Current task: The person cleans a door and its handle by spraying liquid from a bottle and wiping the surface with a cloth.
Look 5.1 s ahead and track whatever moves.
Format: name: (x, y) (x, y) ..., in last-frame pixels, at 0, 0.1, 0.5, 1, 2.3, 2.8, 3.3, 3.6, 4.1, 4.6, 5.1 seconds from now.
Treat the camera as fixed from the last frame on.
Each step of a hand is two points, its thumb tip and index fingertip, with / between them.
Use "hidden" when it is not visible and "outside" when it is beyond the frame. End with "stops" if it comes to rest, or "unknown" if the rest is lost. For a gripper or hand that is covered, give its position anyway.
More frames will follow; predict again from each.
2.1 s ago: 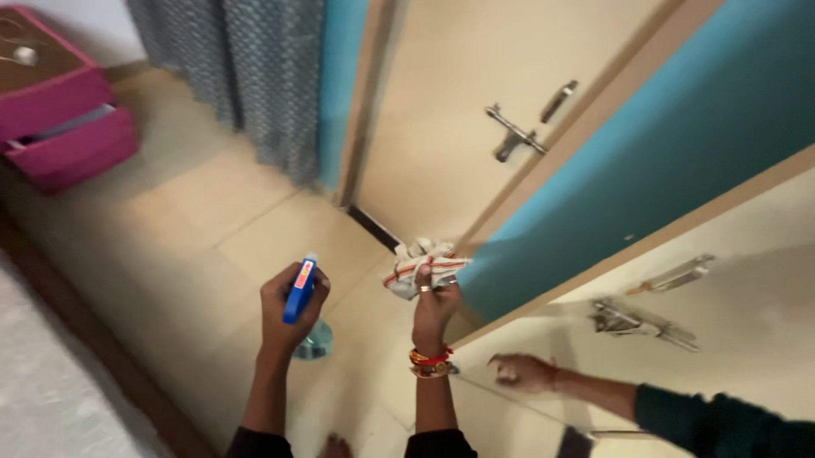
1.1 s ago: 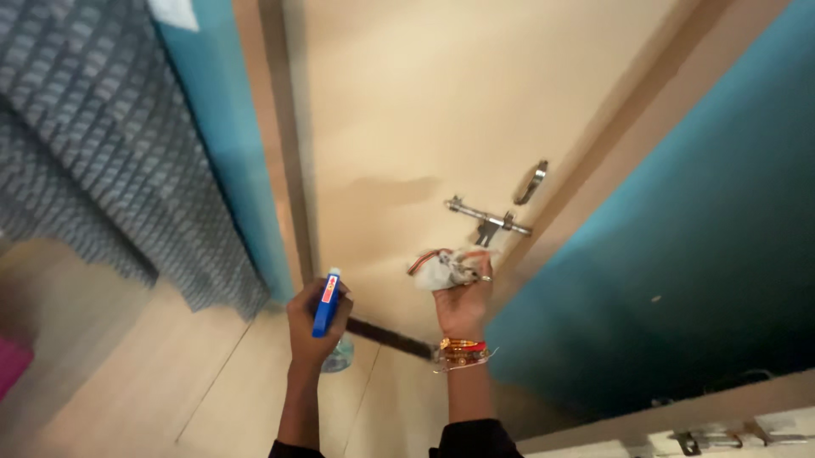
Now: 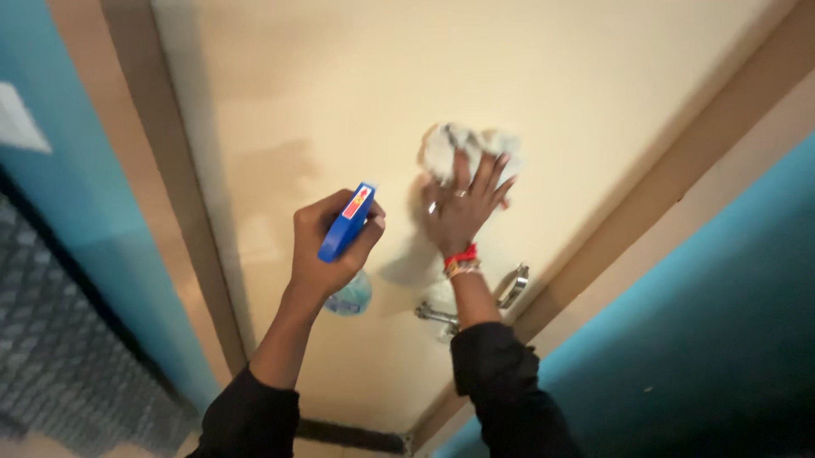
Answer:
spray bottle with blue trigger head: (345, 234) (341, 234) (331, 228) (328, 229) (338, 232) (343, 238) (337, 234) (336, 228) (340, 234) (354, 238) (348, 246)
white cloth with red stripes: (469, 153) (447, 172) (462, 124) (440, 158) (396, 161) (480, 65) (501, 95) (463, 110) (515, 101) (470, 135) (490, 135)
left hand: (377, 221)/(378, 219) (376, 222)/(374, 221) (364, 218)/(365, 216) (359, 222)/(363, 219) (369, 215)/(366, 218) (369, 226)/(373, 228) (364, 217)/(369, 217) (363, 213)/(365, 210) (368, 219)/(373, 217) (380, 223)/(384, 222) (372, 233)/(374, 229)
right hand: (431, 183)/(457, 152) (407, 192)/(434, 168) (443, 136)/(457, 129) (418, 169)/(414, 161) (390, 187)/(373, 164) (461, 91)/(459, 58) (476, 116)/(478, 88) (439, 129)/(445, 100) (473, 112)/(507, 75) (435, 157)/(446, 130) (458, 161)/(473, 131)

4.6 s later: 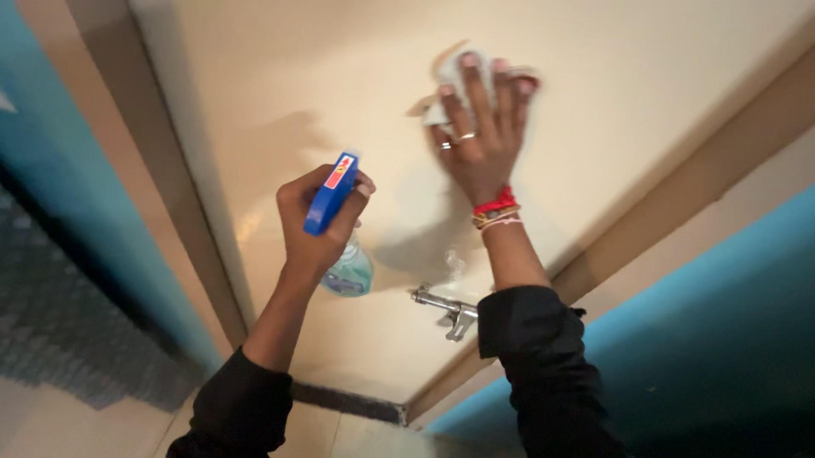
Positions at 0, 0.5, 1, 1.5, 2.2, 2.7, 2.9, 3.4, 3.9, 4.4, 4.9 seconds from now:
spray bottle with blue trigger head: (331, 204) (327, 213) (310, 203) (300, 203) (293, 201) (291, 204) (297, 200) (291, 201) (289, 199) (276, 205) (280, 205)
white cloth with red stripes: (474, 87) (497, 86) (446, 130) (483, 102) (433, 158) (493, 152) (419, 164) (454, 130) (505, 113) (486, 111) (416, 131)
left hand: (363, 187)/(367, 186) (354, 199)/(357, 194) (343, 193)/(346, 190) (331, 198)/(340, 193) (326, 189)/(333, 187) (323, 190)/(330, 188) (328, 188)/(335, 186) (324, 188)/(330, 183) (320, 186)/(330, 182) (309, 191)/(317, 187) (309, 195)/(324, 188)
right hand: (433, 112)/(446, 79) (459, 117)/(478, 82) (411, 149)/(434, 119) (443, 101)/(479, 69) (405, 173)/(445, 139) (470, 156)/(498, 134) (410, 174)/(422, 149) (438, 161)/(454, 120) (476, 136)/(483, 103) (468, 121)/(476, 100) (424, 151)/(411, 133)

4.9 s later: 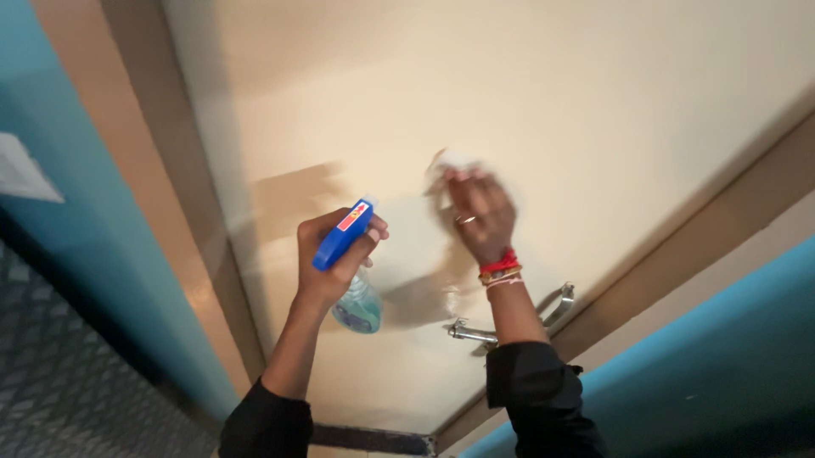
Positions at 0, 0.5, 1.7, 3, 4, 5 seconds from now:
spray bottle with blue trigger head: (344, 242) (344, 244) (333, 246) (321, 253) (345, 248) (357, 257)
white cloth with red stripes: (456, 174) (439, 201) (524, 153) (527, 92) (469, 209) (398, 189)
left hand: (370, 233)/(381, 226) (372, 235)/(379, 229) (364, 232)/(368, 227) (348, 245)/(357, 239) (372, 234)/(364, 244) (382, 241)/(377, 245)
right hand: (462, 191)/(452, 176) (420, 226)/(415, 204) (511, 165)/(534, 141) (514, 133)/(515, 104) (465, 228)/(456, 215) (397, 215)/(379, 196)

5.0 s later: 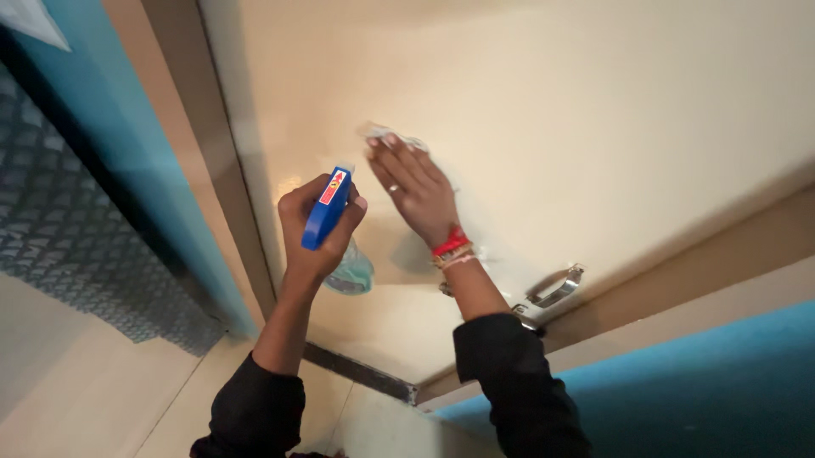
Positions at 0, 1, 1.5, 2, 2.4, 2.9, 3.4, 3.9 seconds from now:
spray bottle with blue trigger head: (329, 215) (338, 210) (319, 212) (321, 209) (320, 209) (310, 198) (310, 199) (303, 196)
white cloth with red stripes: (392, 142) (574, 52) (403, 110) (468, 124) (479, 105) (392, 140) (372, 90) (399, 6)
left hand: (358, 201)/(353, 205) (370, 202)/(368, 205) (352, 203)/(349, 206) (352, 202)/(352, 201) (354, 201)/(354, 201) (345, 195)/(346, 194) (341, 203)/(345, 203) (334, 200)/(340, 199)
right hand: (388, 171)/(369, 148) (544, 81)/(547, 46) (397, 134)/(369, 111) (456, 150)/(449, 121) (473, 135)/(466, 104) (378, 175)/(366, 142) (362, 128)/(349, 90) (384, 48)/outside

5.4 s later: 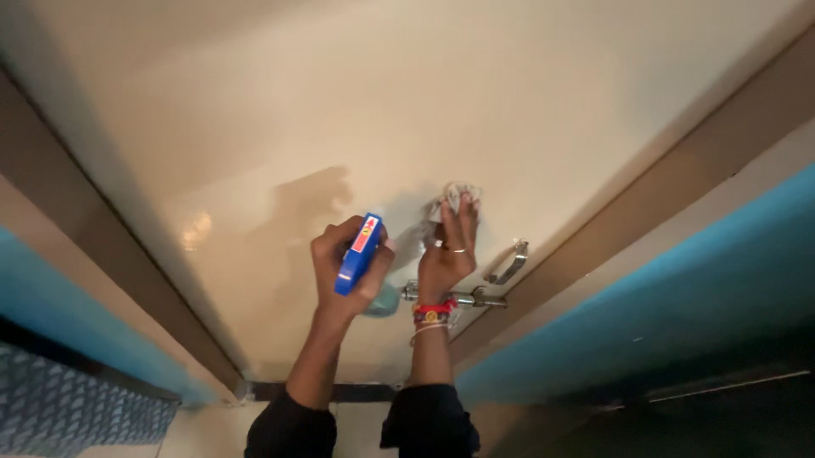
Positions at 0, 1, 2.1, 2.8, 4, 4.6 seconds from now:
spray bottle with blue trigger head: (360, 260) (367, 261) (356, 259) (351, 260) (330, 250) (319, 250)
white cloth with red stripes: (455, 205) (400, 196) (504, 213) (501, 214) (488, 190) (470, 193)
left hand: (389, 242)/(382, 244) (393, 237)/(387, 242) (385, 239)/(379, 241) (382, 252)/(377, 248) (359, 241)/(356, 238) (349, 238)/(345, 236)
right hand: (446, 223)/(450, 200) (412, 222)/(404, 207) (486, 227)/(503, 213) (480, 223)/(512, 216) (465, 205)/(488, 186) (461, 210)/(472, 189)

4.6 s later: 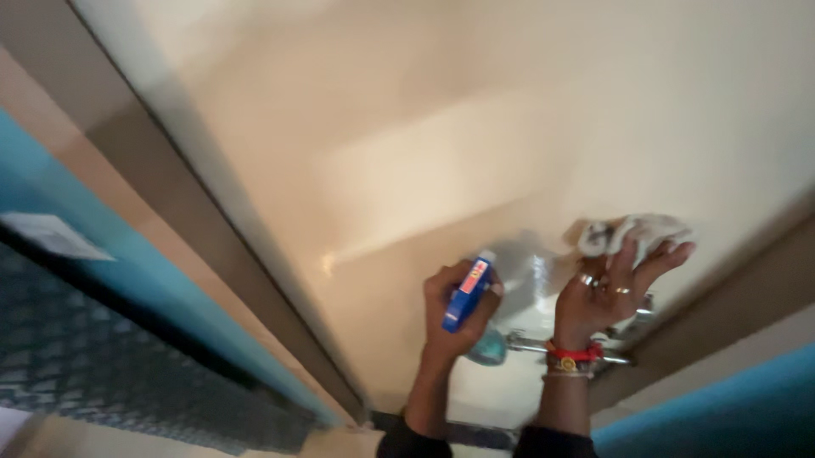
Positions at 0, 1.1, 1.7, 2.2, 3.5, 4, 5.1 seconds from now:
spray bottle with blue trigger head: (469, 298) (478, 297) (483, 301) (487, 303) (472, 303) (466, 304) (454, 299)
white cloth with red stripes: (630, 235) (585, 247) (598, 188) (613, 160) (647, 221) (650, 187) (657, 154)
left hand: (498, 285)/(494, 284) (508, 284)/(506, 284) (512, 289)/(512, 286) (513, 287)/(512, 284) (500, 286)/(499, 284) (494, 290)/(498, 285) (482, 285)/(485, 279)
right hand: (617, 253)/(637, 232) (570, 264)/(591, 238) (588, 216)/(630, 182) (595, 185)/(615, 152) (600, 229)/(635, 222) (617, 205)/(659, 176) (611, 176)/(634, 135)

